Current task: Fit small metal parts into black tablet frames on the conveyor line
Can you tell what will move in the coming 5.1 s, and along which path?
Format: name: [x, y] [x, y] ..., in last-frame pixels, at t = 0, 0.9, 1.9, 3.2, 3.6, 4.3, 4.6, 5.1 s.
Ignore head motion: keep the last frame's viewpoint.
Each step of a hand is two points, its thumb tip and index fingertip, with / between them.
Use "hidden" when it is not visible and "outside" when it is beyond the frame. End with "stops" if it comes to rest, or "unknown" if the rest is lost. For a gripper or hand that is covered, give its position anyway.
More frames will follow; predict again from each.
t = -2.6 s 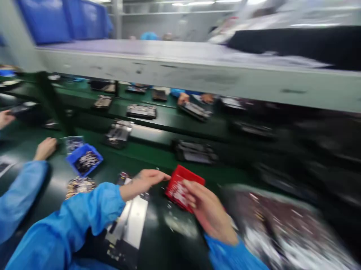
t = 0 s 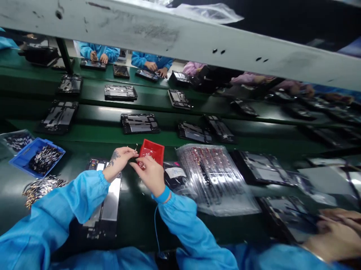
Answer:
black tablet frame: [104, 201] [104, 201] [104, 201] [104, 201] [104, 201] [104, 201] [108, 196] [106, 171]
black tablet frame: [140, 123] [140, 123] [140, 123] [140, 123] [140, 123] [140, 123] [140, 123] [102, 114]
small metal part with wire: [136, 149] [92, 184] [91, 189] [97, 182] [96, 183] [96, 182] hidden hidden
left hand: [137, 152]/[138, 154] [76, 189]/[80, 190] [87, 195]/[82, 197] [86, 196]/[97, 191] [86, 195]/[97, 190] [86, 194]/[96, 190] [95, 233]/[105, 217] [99, 204]/[108, 185]
right hand: [135, 160]/[136, 161] [94, 183]/[99, 189] [92, 190]/[92, 194] [98, 179]/[96, 182] [97, 179]/[98, 179] [97, 174]/[100, 174] [122, 136]/[124, 137] [107, 107]/[108, 109]

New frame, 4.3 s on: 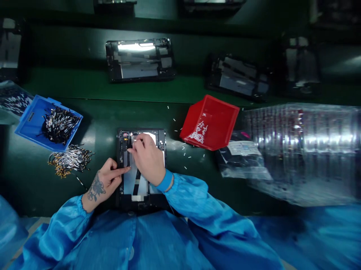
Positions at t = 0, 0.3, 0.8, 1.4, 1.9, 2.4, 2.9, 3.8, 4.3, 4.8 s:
black tablet frame: [142, 170] [143, 169] [139, 143] [122, 55] [96, 54] stops
black tablet frame: [140, 60] [140, 60] [111, 43] [181, 146] [140, 166] stops
small metal part with wire: hidden hidden hidden hidden hidden hidden hidden [143, 143] [264, 133] [233, 130]
left hand: [118, 171]/[130, 167] [134, 204]/[143, 192] [132, 175]/[144, 160] [106, 89]/[110, 67] [54, 132]/[51, 135] [49, 128]/[52, 133] [57, 126]/[55, 126] [138, 146]/[132, 144] [265, 143]/[251, 138] [233, 136]/[231, 132]
right hand: [129, 148]/[132, 149] [165, 89]/[168, 91] [138, 21]/[138, 29] [232, 114]/[213, 109] [145, 133]/[142, 120] [165, 151]/[163, 139] [170, 151]/[166, 140] [168, 161]/[159, 150] [284, 139]/[273, 128] [264, 118]/[236, 132]

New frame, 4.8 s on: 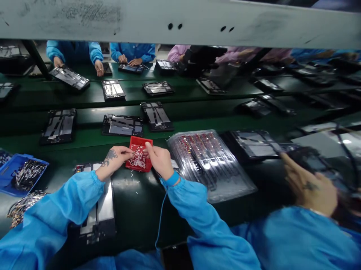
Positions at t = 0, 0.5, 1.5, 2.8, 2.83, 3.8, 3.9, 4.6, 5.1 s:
small metal part with wire: [135, 153] [134, 149] [99, 156] [72, 197] [72, 197] [71, 193] [72, 192] [79, 185] [79, 184]
left hand: [134, 156]/[136, 154] [132, 152]/[134, 155] [101, 159]/[104, 161] [70, 199]/[72, 202] [70, 198]/[72, 202] [73, 199]/[72, 200] [72, 199]/[74, 200] [73, 200]/[83, 193] [73, 199]/[83, 193]
right hand: [144, 145]/[142, 154] [138, 149]/[139, 155] [129, 150]/[131, 155] [78, 196]/[85, 200] [79, 195]/[85, 199] [75, 191]/[75, 192] [79, 187]/[79, 190] [83, 183]/[83, 186] [82, 180]/[87, 180]

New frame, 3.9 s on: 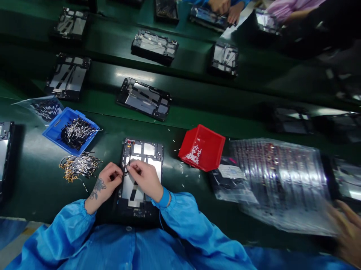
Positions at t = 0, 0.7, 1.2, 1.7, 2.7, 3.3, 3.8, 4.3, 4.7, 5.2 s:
black tablet frame: [141, 178] [141, 178] [141, 178] [141, 178] [141, 178] [141, 178] [130, 180] [141, 126] [140, 88] [131, 87]
black tablet frame: [144, 98] [144, 98] [144, 98] [144, 98] [144, 98] [144, 98] [141, 85] [137, 64] [188, 137] [143, 172]
small metal part with wire: [125, 171] [131, 166] [131, 164] [131, 160] [131, 161] [130, 162] hidden hidden hidden hidden
left hand: [121, 176]/[122, 177] [120, 176]/[130, 172] [121, 176]/[130, 172] [120, 176]/[131, 171] [120, 176]/[131, 172] [119, 189]/[129, 180] [55, 151]/[58, 148] [108, 137]/[112, 122] [131, 108]/[137, 96] [73, 139]/[70, 145]
right hand: [129, 167]/[129, 169] [132, 163]/[132, 166] [132, 160]/[137, 162] [132, 157]/[133, 152] [133, 153]/[132, 158] [130, 164]/[139, 156] unknown

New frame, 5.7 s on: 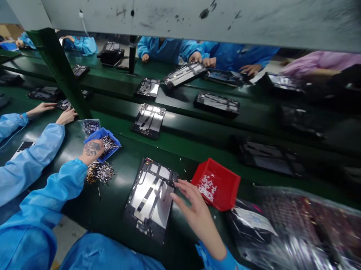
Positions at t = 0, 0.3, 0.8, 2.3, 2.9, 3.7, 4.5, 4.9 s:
small metal part with wire: hidden hidden [113, 146] [218, 182] [206, 172] [149, 187] [138, 192] [138, 188]
left hand: [106, 148]/[103, 146] [105, 149]/[102, 147] [111, 147]/[110, 148] [214, 183]/[219, 185] [206, 178]/[206, 177] [132, 185]/[132, 189] [138, 192]/[133, 197] [136, 193]/[135, 193]
right hand: [174, 193]/[173, 185] [177, 193]/[175, 186] [184, 197]/[180, 193] [227, 189]/[217, 182] [196, 188]/[196, 189] [152, 189]/[157, 200] [142, 192]/[145, 199] [142, 187]/[141, 186]

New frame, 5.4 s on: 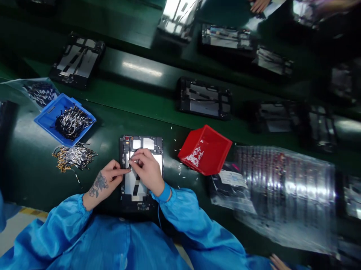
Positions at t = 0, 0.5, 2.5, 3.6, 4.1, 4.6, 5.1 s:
black tablet frame: [142, 174] [142, 174] [136, 78] [120, 73] stops
black tablet frame: [205, 98] [205, 98] hidden [136, 184] stops
small metal part with wire: hidden hidden hidden hidden [56, 118] [188, 167] [232, 161]
left hand: [120, 173]/[130, 170] [121, 173]/[131, 169] [125, 104]/[132, 94] [71, 126]/[67, 125] [59, 117]/[58, 119] [186, 171]/[183, 168] [228, 165]/[229, 161]

